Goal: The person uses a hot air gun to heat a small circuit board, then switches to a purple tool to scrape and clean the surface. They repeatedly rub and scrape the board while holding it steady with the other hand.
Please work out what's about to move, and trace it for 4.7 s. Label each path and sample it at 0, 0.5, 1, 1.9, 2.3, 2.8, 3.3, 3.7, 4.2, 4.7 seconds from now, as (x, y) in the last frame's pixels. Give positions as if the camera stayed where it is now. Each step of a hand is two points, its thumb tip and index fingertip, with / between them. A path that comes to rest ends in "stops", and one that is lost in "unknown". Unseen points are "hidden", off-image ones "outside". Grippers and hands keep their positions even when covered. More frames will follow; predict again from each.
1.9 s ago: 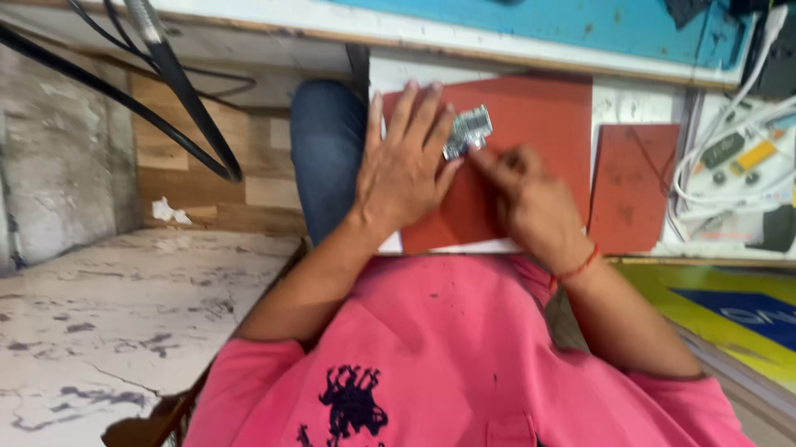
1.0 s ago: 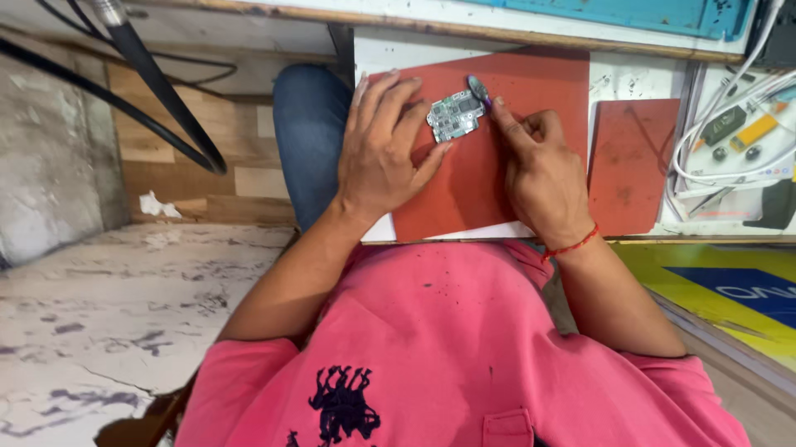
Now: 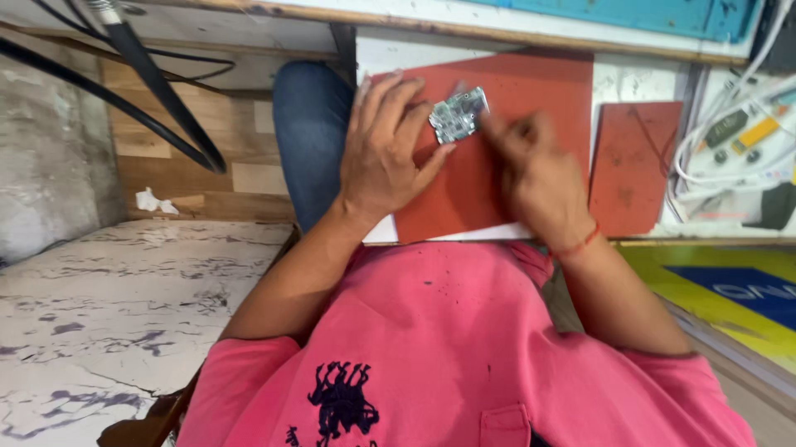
purple toothbrush: (476, 114) (459, 136) (452, 134) (474, 94) (453, 124) (464, 108) (461, 111) (445, 124) (447, 118) (443, 130)
left hand: (447, 148)/(427, 106) (445, 146)/(427, 104) (443, 146)/(424, 101) (439, 145)/(423, 102) (438, 140)/(423, 95) (439, 139)/(422, 96) (437, 137)/(421, 96) (439, 138)/(422, 96) (438, 137)/(420, 92) (439, 145)/(422, 103)
right hand: (509, 157)/(478, 120) (514, 163)/(480, 121) (507, 160)/(475, 118) (501, 155)/(472, 116) (498, 154)/(464, 110) (500, 151)/(469, 104) (495, 148)/(465, 102) (503, 152)/(469, 104) (500, 149)/(470, 100) (496, 160)/(462, 124)

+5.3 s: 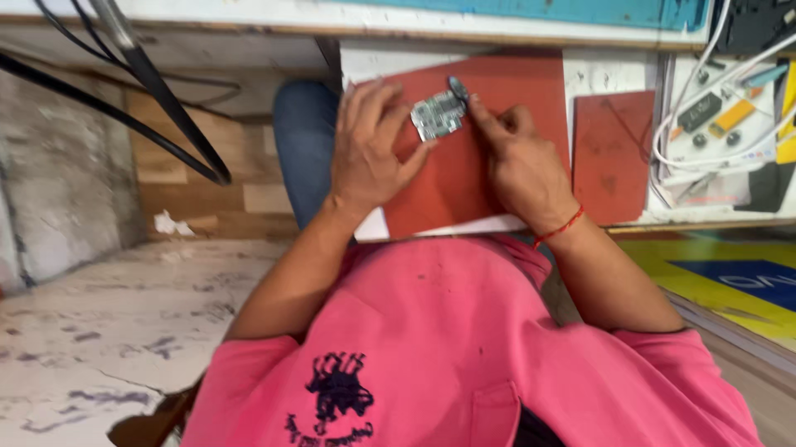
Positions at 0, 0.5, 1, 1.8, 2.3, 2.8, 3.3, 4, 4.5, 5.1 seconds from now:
purple toothbrush: (466, 99) (451, 103) (445, 140) (467, 99) (454, 106) (471, 112) (469, 108) (468, 97) (465, 99) (443, 124)
right hand: (494, 154)/(466, 113) (479, 158)/(457, 114) (483, 172)/(450, 129) (496, 151)/(462, 112) (490, 154)/(459, 114) (498, 164)/(465, 120) (498, 157)/(466, 122) (496, 152)/(462, 114) stops

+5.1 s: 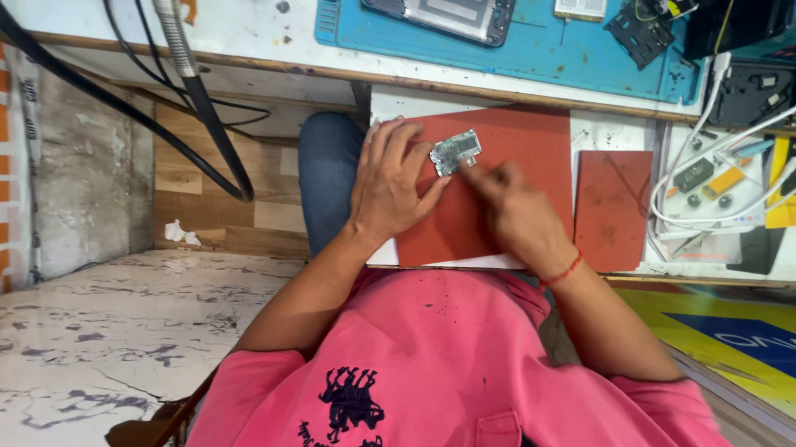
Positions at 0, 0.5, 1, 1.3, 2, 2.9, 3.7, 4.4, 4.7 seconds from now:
purple toothbrush: (456, 165) (458, 167) (451, 172) (453, 169) (452, 173) (469, 144) (452, 174) stops

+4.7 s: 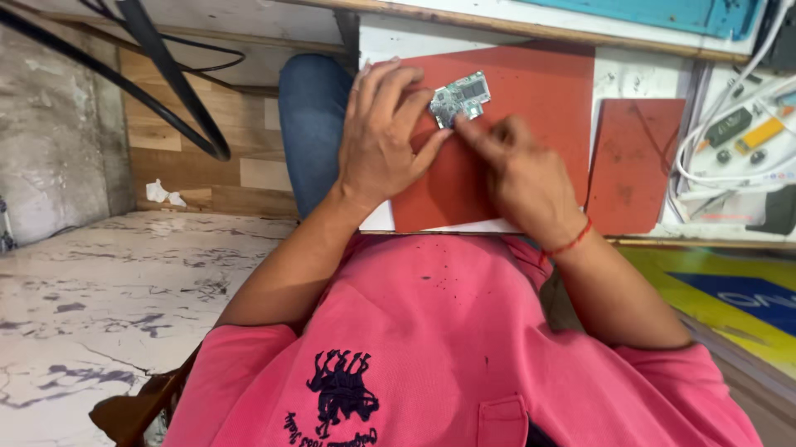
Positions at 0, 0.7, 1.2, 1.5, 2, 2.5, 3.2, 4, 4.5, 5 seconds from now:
purple toothbrush: (454, 119) (450, 119) (450, 125) (453, 127) (449, 124) (453, 124) (457, 123) (470, 107) (475, 89) (482, 85)
left hand: (445, 134)/(428, 94) (441, 134)/(423, 78) (442, 133)/(423, 79) (442, 135)/(424, 80) (443, 136)/(425, 91) stops
right hand: (504, 150)/(467, 114) (492, 155)/(456, 114) (485, 162)/(451, 114) (488, 163)/(455, 118) (495, 158)/(463, 118) (501, 155)/(467, 115) (505, 155)/(473, 116) (503, 149)/(471, 109) (505, 146)/(473, 108) (503, 145)/(476, 102)

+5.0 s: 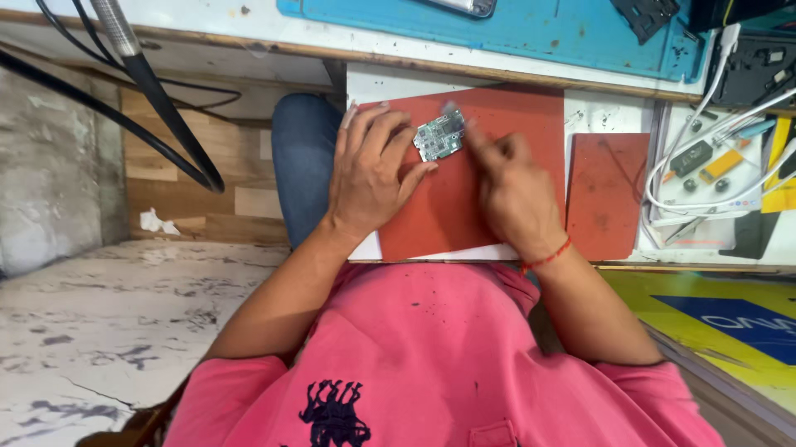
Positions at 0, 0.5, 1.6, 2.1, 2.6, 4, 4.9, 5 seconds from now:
purple toothbrush: (463, 122) (460, 120) (432, 151) (431, 129) (428, 138) (441, 130) (470, 149) (460, 154)
small green circuit board: (440, 135) (439, 137) (416, 132) (418, 132) (423, 127) (423, 124) (452, 135) (453, 135)
left hand: (431, 168)/(412, 129) (430, 170)/(411, 130) (404, 164)/(385, 137) (403, 160)/(384, 128) (412, 159)/(393, 128) (414, 152)/(393, 123) (439, 163)/(421, 130) (439, 163)/(420, 130)
right hand: (485, 177)/(457, 138) (484, 171)/(458, 134) (483, 184)/(446, 149) (475, 161)/(438, 126) (470, 168)/(436, 136) (474, 164)/(449, 132) (504, 186)/(479, 144) (497, 190)/(471, 154)

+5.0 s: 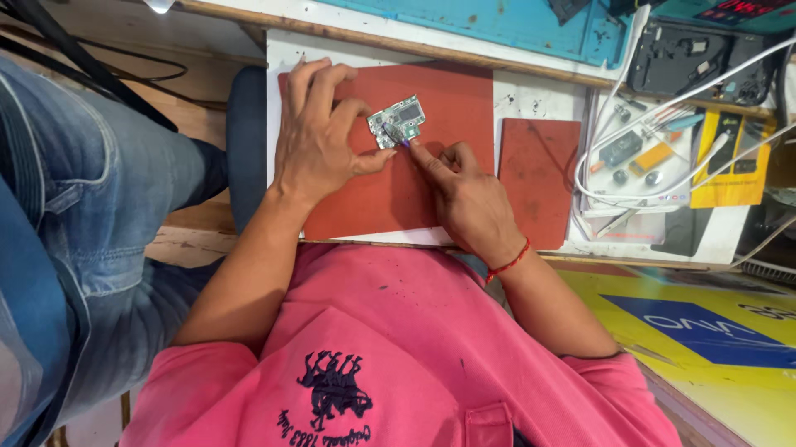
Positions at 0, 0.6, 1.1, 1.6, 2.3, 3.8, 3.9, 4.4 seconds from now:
purple toothbrush: (404, 142) (414, 121) (420, 117) (442, 125) (441, 116) (403, 152) (416, 134) (416, 127)
small green circuit board: (397, 122) (398, 121) (400, 124) (410, 126) (415, 128) (389, 138) stops
left hand: (384, 150)/(362, 115) (386, 151)/(363, 120) (391, 154)/(366, 121) (399, 160)/(376, 123) (402, 159)/(382, 121) (379, 163)/(364, 120) stops
right hand: (442, 180)/(414, 142) (441, 171)/(413, 131) (450, 173)/(421, 133) (465, 178)/(437, 135) (462, 182)/(434, 135) (440, 192)/(411, 147) (441, 184)/(417, 139) (438, 182)/(414, 135)

